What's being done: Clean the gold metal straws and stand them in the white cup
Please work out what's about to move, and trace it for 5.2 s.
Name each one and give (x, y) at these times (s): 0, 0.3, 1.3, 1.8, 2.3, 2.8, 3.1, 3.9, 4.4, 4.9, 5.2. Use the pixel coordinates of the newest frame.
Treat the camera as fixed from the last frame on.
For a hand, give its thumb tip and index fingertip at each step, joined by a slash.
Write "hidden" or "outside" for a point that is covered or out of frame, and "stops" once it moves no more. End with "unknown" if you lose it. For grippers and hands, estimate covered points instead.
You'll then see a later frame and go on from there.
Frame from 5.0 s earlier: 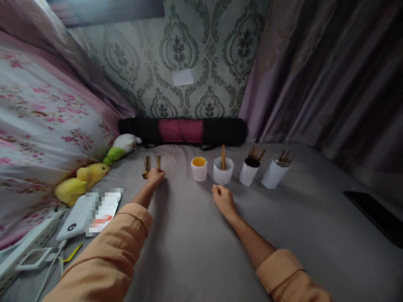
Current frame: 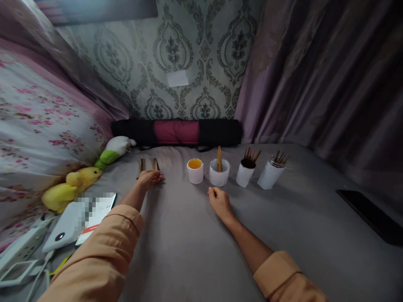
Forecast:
gold metal straw: (157, 166) (159, 167) (167, 173) (173, 175) (176, 178) (177, 177) (181, 172) (204, 185) (206, 183) (208, 186) (207, 187)
left hand: (160, 173)/(159, 172) (162, 175)/(162, 173) (172, 180)/(173, 177) (181, 186)/(181, 183) (187, 191)/(188, 188) (188, 196)/(190, 190) (189, 197)/(193, 190) (192, 202)/(198, 194) (194, 204)/(200, 196) stops
right hand: (210, 189)/(208, 195) (210, 189)/(207, 195) (210, 189)/(207, 195) (210, 189)/(208, 195) (210, 189)/(207, 195) (209, 189)/(207, 195) (207, 189)/(205, 194) (208, 189)/(205, 188) stops

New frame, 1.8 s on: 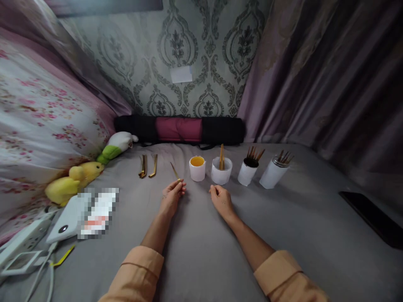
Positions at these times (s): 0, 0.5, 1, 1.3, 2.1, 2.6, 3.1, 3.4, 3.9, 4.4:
gold metal straw: (176, 172) (179, 174) (180, 174) (184, 169) (207, 183) (209, 181) (211, 183) (210, 184) (211, 185) (215, 183)
left hand: (184, 183)/(183, 180) (189, 188)/(190, 185) (191, 193)/(192, 187) (191, 194)/(195, 187) (195, 199)/(200, 191) (196, 201)/(202, 193) (196, 202)/(202, 194) (196, 201)/(202, 195) (196, 199)/(200, 196) (197, 195)/(200, 195)
right hand: (212, 186)/(210, 193) (212, 186)/(209, 193) (211, 186)/(209, 192) (210, 187)/(207, 191) (211, 186)/(207, 185) (212, 187)/(208, 185) (212, 187)/(208, 185) (212, 186)/(208, 185) (213, 185)/(209, 186) (216, 183)/(212, 186)

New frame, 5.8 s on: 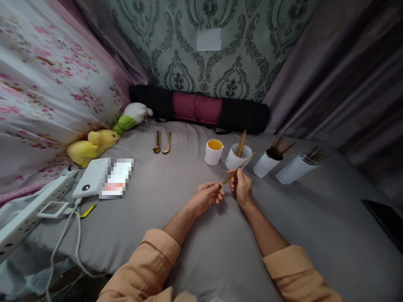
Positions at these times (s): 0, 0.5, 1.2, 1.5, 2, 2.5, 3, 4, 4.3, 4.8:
gold metal straw: (238, 169) (236, 174) (239, 174) (239, 174) (239, 174) (239, 175) (239, 174) (264, 154) (268, 149) (264, 146)
right hand: (240, 170)/(229, 173) (248, 167)/(238, 168) (263, 158)/(254, 160) (263, 157)/(254, 161) (262, 158)/(256, 162) (261, 158)/(256, 162) (262, 156)/(257, 161) (297, 134)/(290, 140) (307, 128)/(299, 134) (303, 121)/(293, 127)

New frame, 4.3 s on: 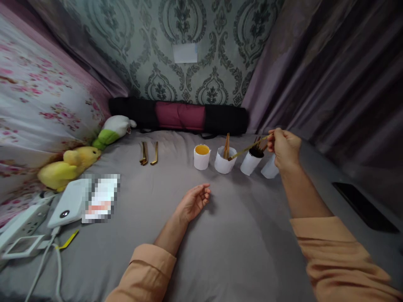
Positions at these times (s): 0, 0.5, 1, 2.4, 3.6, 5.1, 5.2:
gold metal straw: (249, 148) (245, 146) (241, 144) (228, 148) stops
right hand: (277, 127)/(271, 133) (273, 122)/(266, 128) (257, 125)/(251, 130) (227, 134)/(224, 138) (226, 135)/(223, 133) (238, 131)/(234, 132) (238, 131)/(235, 133)

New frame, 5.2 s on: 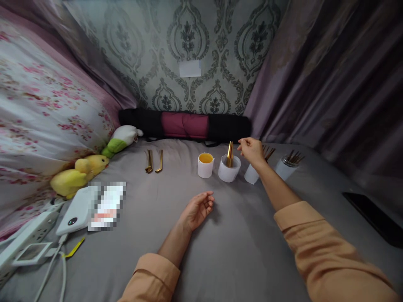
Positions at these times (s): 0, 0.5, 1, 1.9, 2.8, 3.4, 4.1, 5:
left hand: (208, 194)/(212, 193) (208, 194)/(211, 194) (208, 195)/(211, 194) (208, 195)/(211, 195) (209, 195)/(212, 194) (204, 193)/(206, 191) (188, 180)/(187, 181) (175, 178)/(175, 177)
right hand: (241, 140)/(238, 142) (244, 146)/(240, 152) (242, 156)/(238, 162) (225, 177)/(223, 185) (225, 181)/(221, 189) stops

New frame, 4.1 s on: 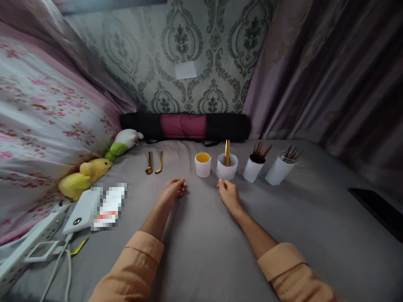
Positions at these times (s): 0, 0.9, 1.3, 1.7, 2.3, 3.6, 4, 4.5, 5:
left hand: (185, 180)/(184, 181) (173, 178)/(173, 177) (167, 177)/(167, 177) (158, 175)/(160, 173) (160, 170)/(160, 169) stops

